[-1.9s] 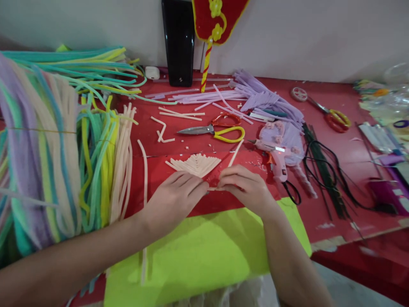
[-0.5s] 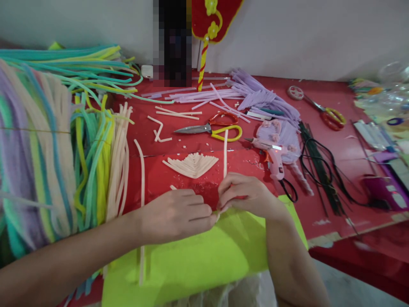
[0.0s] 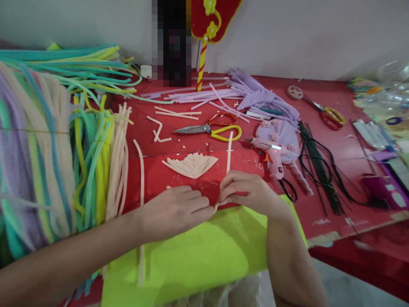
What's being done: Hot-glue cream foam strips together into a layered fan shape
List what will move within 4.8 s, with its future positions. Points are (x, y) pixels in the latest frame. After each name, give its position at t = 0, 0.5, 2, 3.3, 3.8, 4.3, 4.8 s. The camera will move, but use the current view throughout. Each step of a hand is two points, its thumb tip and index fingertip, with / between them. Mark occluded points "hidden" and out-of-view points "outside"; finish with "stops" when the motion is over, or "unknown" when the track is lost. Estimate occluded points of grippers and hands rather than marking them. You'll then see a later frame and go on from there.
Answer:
long bent cream strip: (217, 206) (213, 186) (212, 189) (209, 177) (208, 183) stops
left hand: (205, 212)/(211, 211) (191, 191)/(200, 190) (199, 197)/(199, 196) (201, 210)/(209, 201) (193, 182)/(201, 173) (173, 168)/(182, 158) (196, 186)/(198, 182)
right hand: (222, 200)/(220, 203) (220, 183)/(215, 186) (216, 186)/(214, 188) (215, 175)/(209, 173) (210, 179)/(205, 177) (194, 193)/(193, 180) (208, 191)/(201, 193)

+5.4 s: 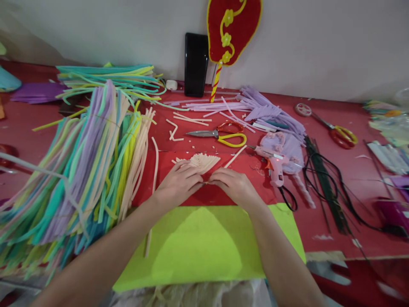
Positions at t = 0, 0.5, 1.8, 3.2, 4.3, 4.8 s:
left hand: (202, 182)/(201, 183) (190, 167)/(194, 157) (188, 165)/(193, 158) (203, 207)/(199, 179) (198, 193)/(204, 179) (206, 183)/(206, 178)
right hand: (213, 181)/(208, 182) (218, 178)/(210, 181) (209, 178)/(206, 178) (212, 177)/(209, 172) (212, 178)/(208, 176) (213, 178)/(208, 176)

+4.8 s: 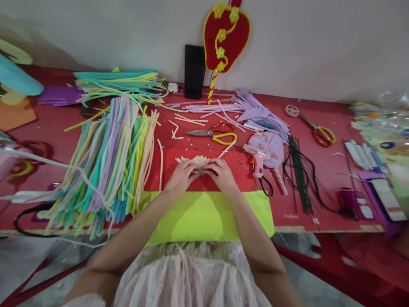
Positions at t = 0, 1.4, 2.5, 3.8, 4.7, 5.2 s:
pink hot glue gun: (258, 158) hidden (243, 178) (252, 172) stops

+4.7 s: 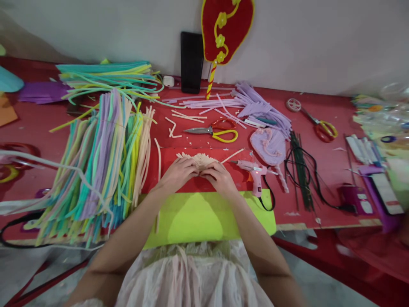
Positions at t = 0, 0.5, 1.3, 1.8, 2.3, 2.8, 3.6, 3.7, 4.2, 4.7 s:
left hand: (199, 174)/(198, 174) (199, 175)/(200, 176) (197, 175)/(200, 166) (199, 175)/(201, 167) (198, 172)/(199, 170) (200, 185)/(201, 166) (196, 184)/(197, 166) (196, 182)/(198, 166) (197, 174)/(200, 169) (198, 173)/(199, 171)
right hand: (204, 174)/(200, 174) (205, 174)/(201, 175) (204, 175)/(200, 176) (208, 173)/(203, 173) (209, 174)/(205, 173) (213, 185)/(211, 171) (204, 187)/(204, 170) (204, 187)/(204, 170) (204, 186)/(203, 170) (220, 185)/(219, 175)

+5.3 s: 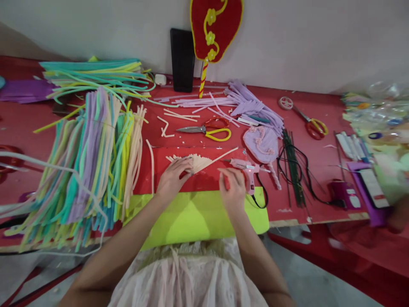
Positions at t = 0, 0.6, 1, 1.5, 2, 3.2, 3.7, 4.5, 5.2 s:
long bent cream strip: (206, 165) (205, 167) (205, 169) (205, 175) (206, 180) (204, 179) (203, 182) (205, 188) (203, 185)
pink hot glue gun: (247, 170) (260, 170) (256, 171) (237, 177) (235, 176) (225, 162) (220, 170) (212, 174) (218, 172)
cream fan-shaped piece: (197, 163) (197, 164) (196, 165) (196, 171) (196, 177) (196, 172) (192, 170) stops
left hand: (191, 173)/(193, 171) (191, 174)/(193, 173) (191, 175)/(193, 174) (190, 180)/(193, 180) (192, 187)/(193, 186) (193, 182)/(194, 177) (191, 182)/(193, 180) (189, 182)/(192, 181) (192, 183)/(194, 176)
right hand: (223, 177)/(219, 171) (258, 184)/(264, 181) (250, 185)/(253, 183) (232, 190)/(233, 187) (232, 191)/(233, 189) (222, 173)/(225, 174) (223, 181)/(225, 178) (215, 186)/(218, 185) (212, 189)/(221, 176)

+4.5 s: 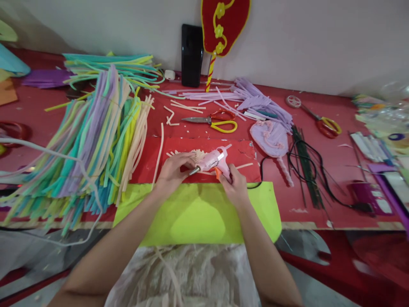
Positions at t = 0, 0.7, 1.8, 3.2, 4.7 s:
pink hot glue gun: (217, 160) (224, 158) (227, 165) (235, 164) (247, 162)
right hand: (220, 174)/(223, 174) (216, 176)/(226, 165) (226, 176)/(233, 168) (233, 176)/(242, 169) (242, 172)/(254, 168)

